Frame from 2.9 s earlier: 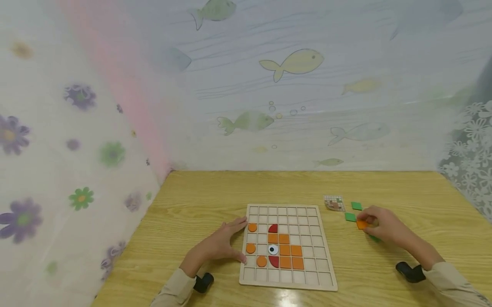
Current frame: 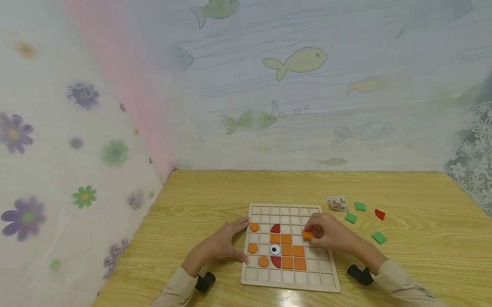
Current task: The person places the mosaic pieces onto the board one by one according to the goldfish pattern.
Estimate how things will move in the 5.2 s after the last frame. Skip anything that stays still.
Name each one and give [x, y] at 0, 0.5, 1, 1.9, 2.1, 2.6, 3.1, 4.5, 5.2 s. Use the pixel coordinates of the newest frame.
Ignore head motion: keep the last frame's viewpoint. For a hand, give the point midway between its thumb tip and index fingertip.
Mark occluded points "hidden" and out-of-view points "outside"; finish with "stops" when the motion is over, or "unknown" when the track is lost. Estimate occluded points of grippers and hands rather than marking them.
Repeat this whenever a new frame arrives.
orange square tile: [307, 235] [300, 237] stops
red quarter-circle tile: [380, 214] [380, 214] [380, 214] [380, 214] [380, 214] [380, 214] [380, 214] [376, 222] [372, 227]
right hand: [304, 237] [297, 238] [297, 240] [298, 240] [303, 238] [322, 232] [345, 223] [371, 224] [369, 227]

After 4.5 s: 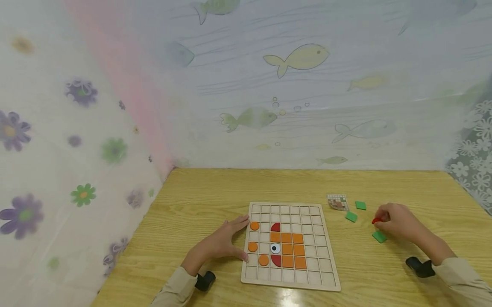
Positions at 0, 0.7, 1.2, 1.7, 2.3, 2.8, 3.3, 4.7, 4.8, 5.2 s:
red quarter-circle tile: [377, 221] [373, 226] [361, 226] [350, 233] [345, 235] [330, 245] [317, 260] [311, 263] stops
right hand: [372, 223] [370, 227] [357, 227] [348, 233] [343, 236] [328, 245] [313, 261] [309, 263] [311, 260] [332, 243]

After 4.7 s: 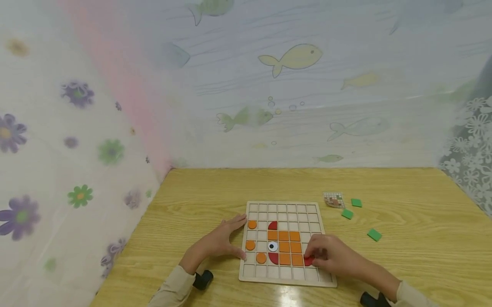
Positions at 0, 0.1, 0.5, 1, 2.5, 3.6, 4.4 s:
green square tile: [374, 235] [374, 235] [374, 235] [374, 235] [368, 233] [336, 219] [311, 214]
right hand: [305, 260] [308, 257] [328, 240] [355, 231] [362, 234] [333, 220] [308, 215]

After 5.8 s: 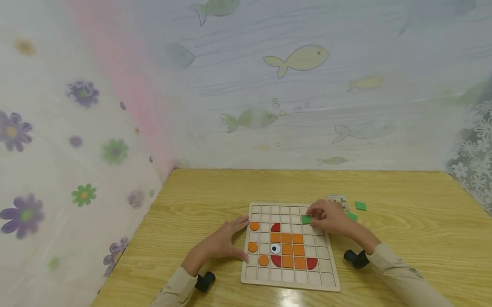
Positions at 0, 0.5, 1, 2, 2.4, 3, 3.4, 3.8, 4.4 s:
green square tile: [361, 206] [361, 206] [361, 206] [357, 211] [356, 211] [346, 212] [334, 219] [321, 226] [310, 227]
right hand: [307, 218] [331, 212] [353, 207] [353, 212] [353, 212] [343, 213] [330, 219] [318, 227] [308, 229]

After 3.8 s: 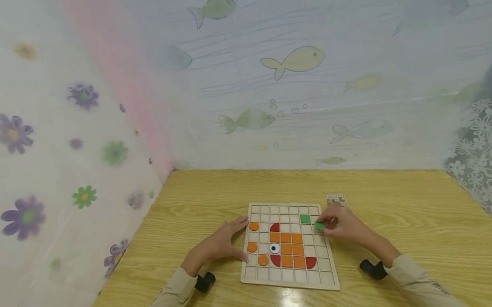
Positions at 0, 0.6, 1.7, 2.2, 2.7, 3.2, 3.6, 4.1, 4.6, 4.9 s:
green square tile: [320, 225] [309, 227] stops
right hand: [317, 226] [307, 228] [304, 229] [311, 225] [328, 221] [344, 218] stops

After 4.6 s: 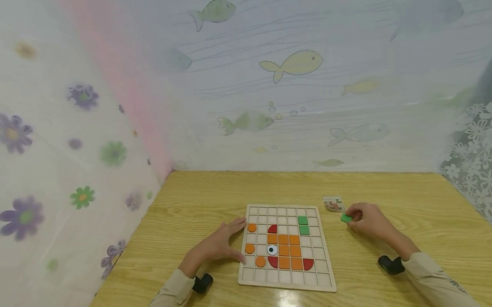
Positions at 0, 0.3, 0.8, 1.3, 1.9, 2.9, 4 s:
green square tile: [346, 218] [344, 220] [339, 223] [332, 226] [324, 229] [316, 230] [314, 232]
right hand: [344, 221] [342, 222] [339, 223] [331, 226] [324, 229] [317, 230] [314, 231]

